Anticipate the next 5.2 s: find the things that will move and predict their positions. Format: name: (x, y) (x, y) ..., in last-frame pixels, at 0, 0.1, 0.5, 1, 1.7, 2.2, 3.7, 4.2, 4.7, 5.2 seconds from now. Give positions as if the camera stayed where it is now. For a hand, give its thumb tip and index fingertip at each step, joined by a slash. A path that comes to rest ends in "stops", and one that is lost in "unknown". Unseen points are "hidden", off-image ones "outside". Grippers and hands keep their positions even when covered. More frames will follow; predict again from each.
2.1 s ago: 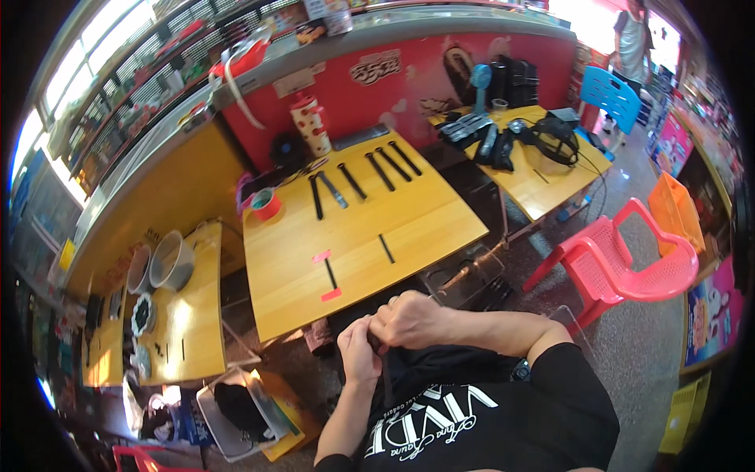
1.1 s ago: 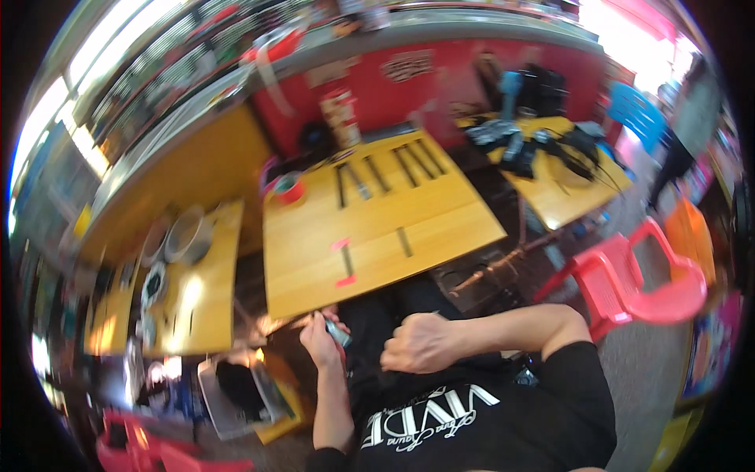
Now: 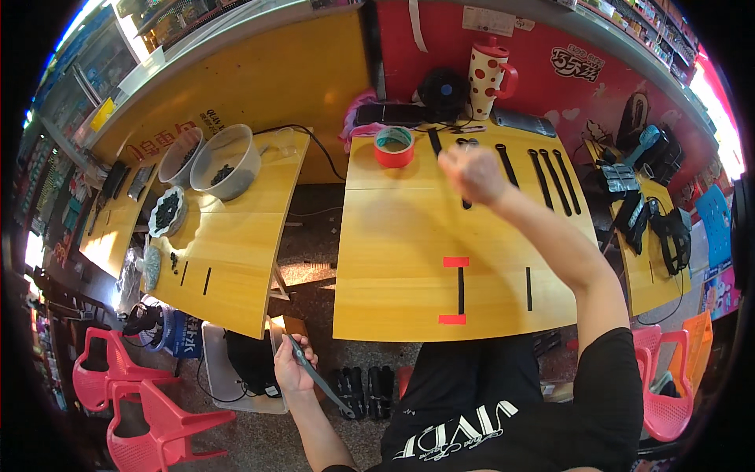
black hook-and-loop strap: (435, 143) (429, 177) stops
black hook-and-loop strap with logo: (319, 378) (323, 373) (367, 377) (473, 406) (482, 417) (489, 387) (478, 376) (478, 400) (480, 388) (479, 408)
small metal pick tool: hidden (430, 206) (438, 214) (498, 370) (509, 376) (503, 385) hidden hidden hidden hidden
left hand: (281, 335)/(295, 337) (283, 332)/(299, 332) (349, 334)/(363, 322) (485, 364)/(496, 361) (497, 373)/(506, 374) (494, 384)/(499, 385) (477, 366)/(484, 355) (488, 375)/(497, 365) (479, 384)/(481, 382) (482, 388)/(486, 382)
right hand: (451, 168)/(450, 166) (444, 212)/(442, 207) (442, 220)/(443, 218) (505, 375)/(504, 373) (517, 380)/(518, 382) (514, 391)/(516, 387) (490, 380)/(497, 371) (504, 381)/(512, 376) (490, 385)/(497, 382) (494, 391)/(504, 385)

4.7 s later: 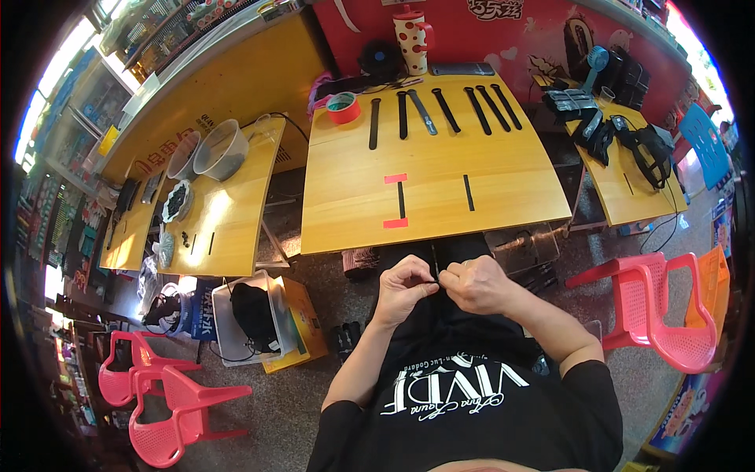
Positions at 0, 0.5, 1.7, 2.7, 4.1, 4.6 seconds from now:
black hook-and-loop strap: hidden hidden hidden hidden (312, 120) (338, 160)
black hook-and-loop strap with logo: (436, 290) (437, 310) (425, 336) (427, 328) (330, 318) (333, 308)
small metal pick tool: hidden hidden hidden hidden (319, 94) (343, 178)
left hand: (435, 287)/(434, 282) (434, 286)/(438, 280) (423, 307)/(431, 307) (427, 300)/(433, 302) (308, 283)/(318, 279) (328, 289)/(341, 282)
right hand: (448, 289)/(453, 285) (449, 291)/(458, 283) (443, 319)/(449, 310) (455, 333)/(461, 330) (324, 97)/(328, 94) (350, 185)/(353, 182)

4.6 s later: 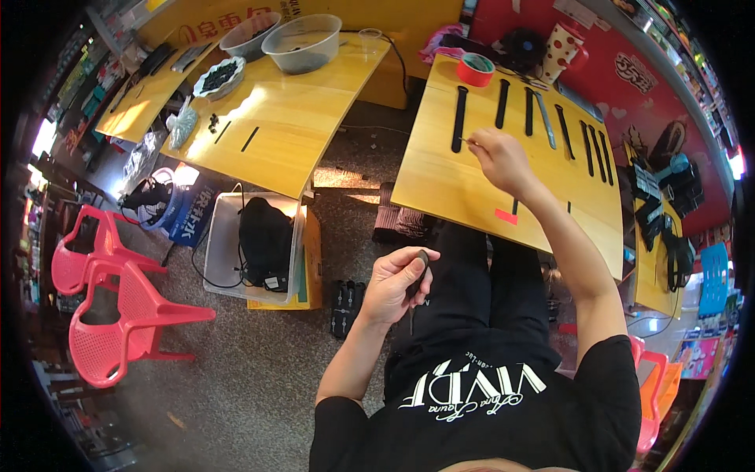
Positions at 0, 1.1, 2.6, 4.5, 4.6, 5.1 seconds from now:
black hook-and-loop strap with logo: (415, 283) (512, 332) (506, 301) (500, 306) (495, 309) (516, 359)
small metal pick tool: (465, 140) (536, 303) hidden (526, 350) (525, 353) (545, 329)
left hand: (419, 259)/(436, 256) (520, 292)/(525, 296) (508, 303)/(516, 287) (488, 281)/(486, 290) (470, 266)/(471, 276) (521, 341)/(534, 319)
right hand: (470, 152)/(473, 150) (537, 318)/(546, 305) (517, 312)/(526, 304) (526, 350)/(549, 349) (526, 355)/(550, 355) (551, 332)/(565, 335)

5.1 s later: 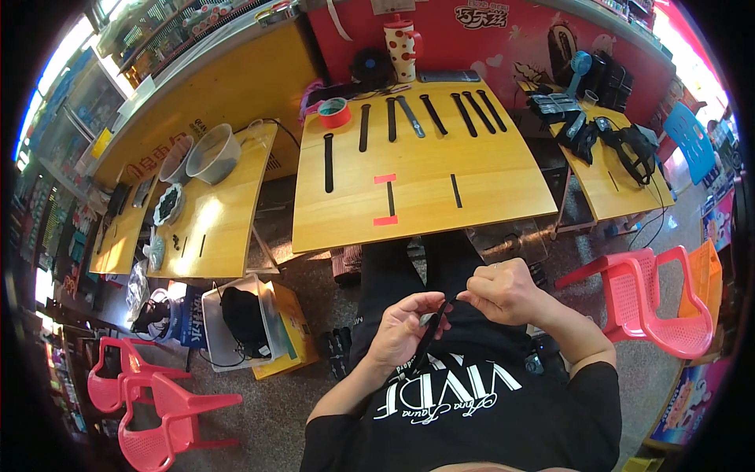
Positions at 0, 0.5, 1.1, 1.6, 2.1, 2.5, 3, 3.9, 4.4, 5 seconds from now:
black hook-and-loop strap with logo: hidden hidden hidden (548, 258) (517, 162) (495, 140) (495, 140) (495, 140) (495, 140) (515, 164)
black hook-and-loop strap with logo: (428, 337) (429, 314) (405, 295) (222, 246) (279, 229) (321, 217) (316, 210) (318, 217) (321, 222) (324, 220)
small metal pick tool: (453, 300) (458, 291) hidden hidden (523, 200) (504, 190) (458, 152) (432, 93) (424, 88) hidden
left hand: (414, 319)/(441, 295) (439, 308)/(443, 290) (401, 272)/(422, 285) (202, 221)/(219, 220) (313, 199)/(319, 189) (336, 244)/(342, 231) (326, 242)/(338, 230) (333, 247)/(334, 234) (335, 250)/(336, 238) (305, 225)/(316, 219)
right hand: (462, 300)/(483, 297) (467, 297)/(484, 291) (448, 310)/(452, 305) (580, 213)/(583, 210) (534, 205)/(535, 204) (513, 189)/(513, 187) (471, 157)/(463, 152) (439, 92)/(438, 93) (433, 85)/(429, 83) (521, 222)/(523, 200)

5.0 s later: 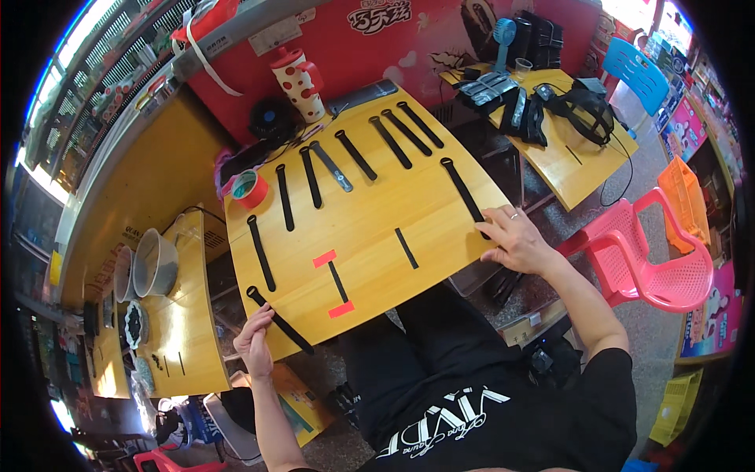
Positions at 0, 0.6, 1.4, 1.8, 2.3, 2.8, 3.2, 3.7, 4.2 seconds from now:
black hook-and-loop strap with logo: (465, 197) (487, 267) (384, 272) (354, 245) (363, 247) stops
left hand: (264, 326)/(272, 318) (406, 341)/(404, 309) (342, 298)/(342, 286) (318, 274)/(313, 259) (329, 278)/(323, 262) (326, 281)/(321, 264) (326, 282)/(321, 264) (323, 283)/(320, 266) (328, 278)/(318, 259)
right hand: (487, 250)/(483, 228) (529, 280)/(526, 271) (446, 245)/(441, 244) (408, 223)/(408, 222) (417, 226)/(417, 226) (416, 229)/(415, 229) (417, 230)/(416, 230) (413, 229)/(411, 229) (418, 228)/(418, 229)

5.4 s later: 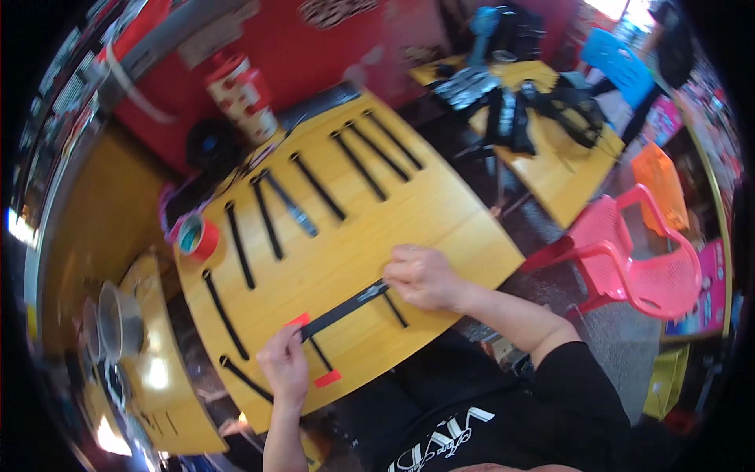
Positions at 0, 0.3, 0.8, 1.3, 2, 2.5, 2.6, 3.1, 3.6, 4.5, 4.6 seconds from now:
black hook-and-loop strap with logo: (249, 381) (249, 381) (249, 381) (252, 380) (318, 413) (390, 368) (397, 371) (429, 376) (379, 364) (350, 323) (350, 322)
left hand: (294, 336)/(296, 328) (274, 350)/(270, 331) (314, 351)/(310, 337) (255, 389)/(229, 395) (337, 407)/(330, 401) (340, 381)/(344, 367) (357, 383)/(367, 377) (381, 394)/(386, 384) (334, 389)/(329, 378) (300, 351)/(290, 344) (300, 350)/(291, 343)
right hand: (393, 279)/(399, 282) (384, 278)/(384, 275) (376, 316)/(367, 290) (390, 300)/(385, 276) (388, 408)/(371, 401) (454, 348)/(439, 348) (457, 352)/(441, 350) (488, 359)/(476, 361) (441, 332)/(433, 325) (407, 286)/(407, 280) (407, 285)/(407, 279)

